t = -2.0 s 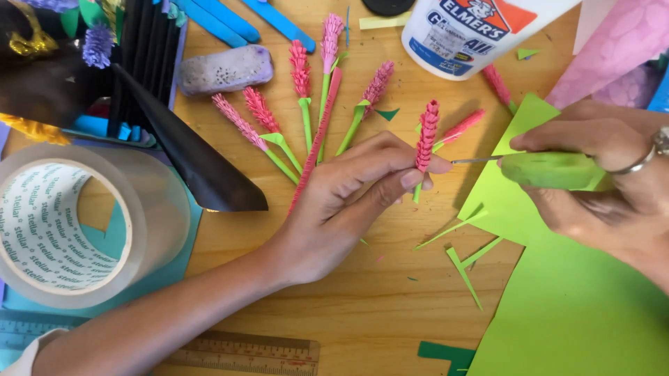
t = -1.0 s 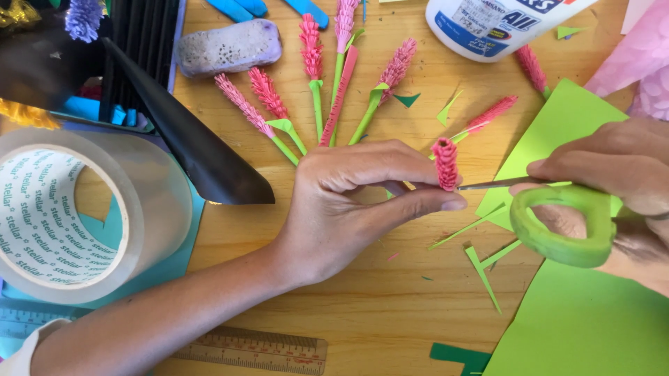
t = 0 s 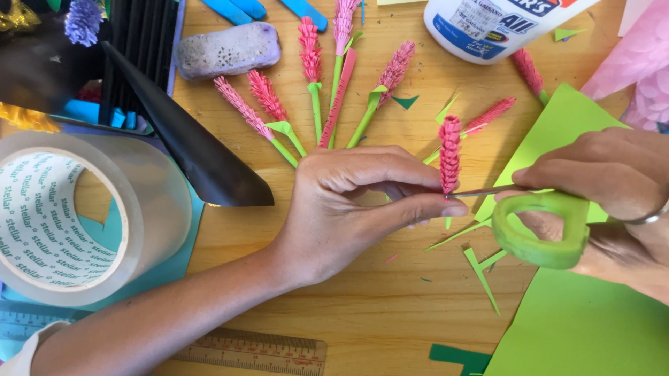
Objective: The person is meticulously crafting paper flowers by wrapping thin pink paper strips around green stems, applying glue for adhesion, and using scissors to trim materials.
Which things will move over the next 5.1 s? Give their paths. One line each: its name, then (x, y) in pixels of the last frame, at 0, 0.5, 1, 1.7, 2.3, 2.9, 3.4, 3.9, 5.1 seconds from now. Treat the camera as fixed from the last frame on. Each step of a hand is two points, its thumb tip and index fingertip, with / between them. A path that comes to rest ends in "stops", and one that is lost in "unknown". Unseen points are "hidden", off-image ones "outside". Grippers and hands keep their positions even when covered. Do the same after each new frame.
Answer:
pink paper flower with green stem: (448, 170) (447, 167) (454, 163) (449, 163) (451, 164) (451, 162) (445, 166) (457, 157) (479, 195)
green-handled scissors: (518, 204) (525, 194) (513, 199) (524, 190) (525, 192) (513, 199) (526, 195) (526, 189) (595, 249)
left hand: (455, 216)/(449, 197) (455, 214)/(449, 197) (456, 212)/(449, 193) (455, 213)/(442, 192) (457, 213)/(443, 192) (456, 211)/(443, 191) (457, 210)/(446, 193) (455, 220)/(443, 189) (466, 227)/(465, 212)
right hand: (506, 222)/(523, 172) (529, 206)/(526, 166) (506, 217)/(522, 172) (524, 191)/(534, 162) (527, 190)/(532, 163) (503, 212)/(521, 173) (527, 197)/(528, 164) (523, 189)/(533, 165) (473, 230)/(508, 229)

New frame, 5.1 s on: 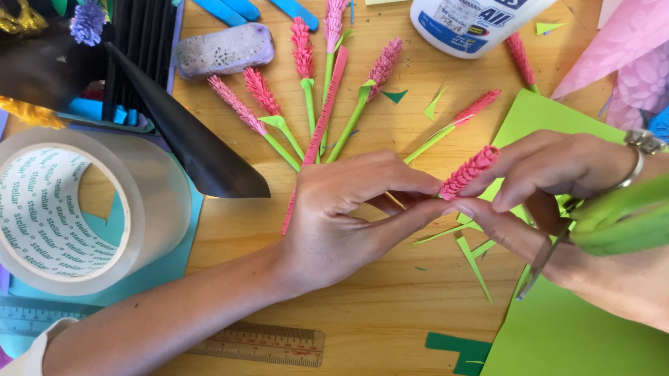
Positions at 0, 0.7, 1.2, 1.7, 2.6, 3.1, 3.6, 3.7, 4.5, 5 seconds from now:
pink paper flower with green stem: (462, 179) (460, 173) (466, 175) (446, 160) (455, 164) (448, 164) (447, 161) stops
green-handled scissors: (575, 228) (559, 220) (578, 179) (578, 179) (531, 182) (535, 186) (518, 186) (517, 189) (537, 184) (518, 187)
left hand: (448, 208)/(446, 193) (448, 210)/(453, 194) (448, 220)/(458, 200) (438, 198)/(439, 193) (444, 211)/(448, 192) (442, 212)/(450, 190) (439, 206)/(448, 181) (438, 205)/(446, 182) (442, 209)/(440, 186) (443, 206)/(435, 186)
right hand: (460, 215)/(492, 212) (463, 200)/(500, 202) (471, 201)/(510, 172) (522, 197)/(521, 147) (490, 187)/(517, 160) (490, 188)/(516, 164) (487, 203)/(505, 167) (489, 208)/(502, 169) (493, 186)/(521, 155) (488, 205)/(504, 163)

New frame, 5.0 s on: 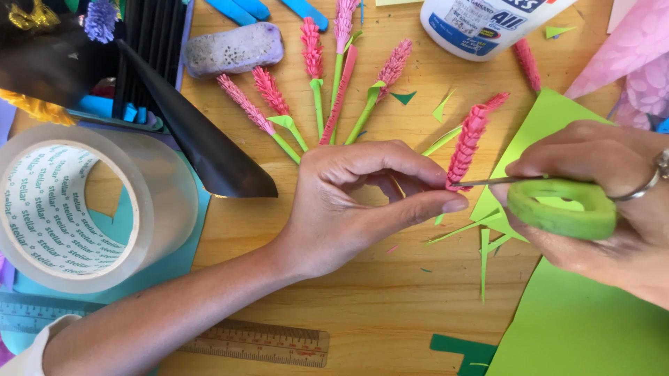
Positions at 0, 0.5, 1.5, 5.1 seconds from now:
pink paper flower with green stem: (461, 160) (461, 159) (479, 172) (443, 174)
green-handled scissors: (530, 191) (588, 190) (557, 234) (557, 234)
left hand: (457, 209)/(449, 189) (456, 207)/(453, 189) (456, 213)/(468, 198) (437, 197)/(432, 168)
right hand: (499, 209)/(517, 167) (506, 204)/(535, 162) (525, 217)/(531, 148) unknown

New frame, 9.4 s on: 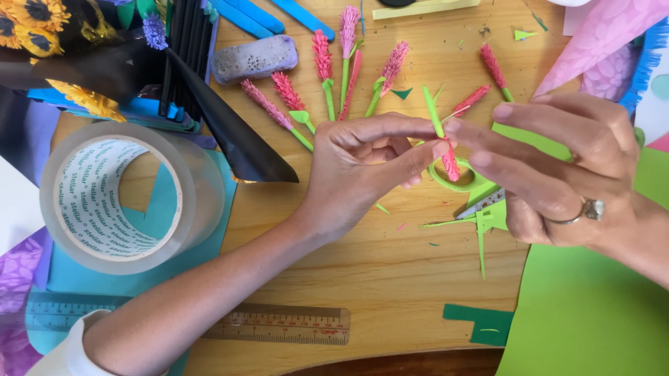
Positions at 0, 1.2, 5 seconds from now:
pink paper flower with green stem: (442, 139) (441, 135) (466, 208)
left hand: (438, 153)/(440, 130) (443, 154)/(443, 135) (461, 206)/(474, 210)
right hand: (530, 163)/(486, 154) (448, 169)/(500, 125) outside

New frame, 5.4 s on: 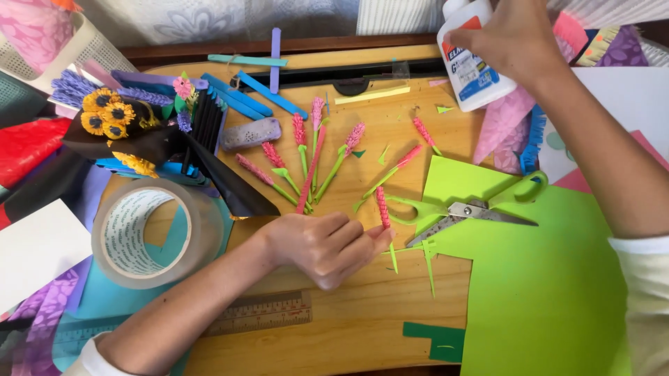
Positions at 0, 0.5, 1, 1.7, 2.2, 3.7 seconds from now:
pink paper flower with green stem: (387, 227) (387, 226) (384, 226) (375, 195) (396, 169) (385, 189)
white Elmer's glue bottle: (474, 54) (415, 75) (401, 85) stops
left hand: (383, 225)/(394, 226) (382, 227)/(394, 226) (377, 234)/(388, 228) (374, 199)/(381, 199) (373, 182)/(381, 167) (380, 205)/(384, 188)
right hand: (443, 37)/(481, 27) (409, 82)/(409, 38) (420, 97)/(465, 14) (390, 226)/(381, 211) (398, 206)/(393, 192) (390, 217)/(392, 204)

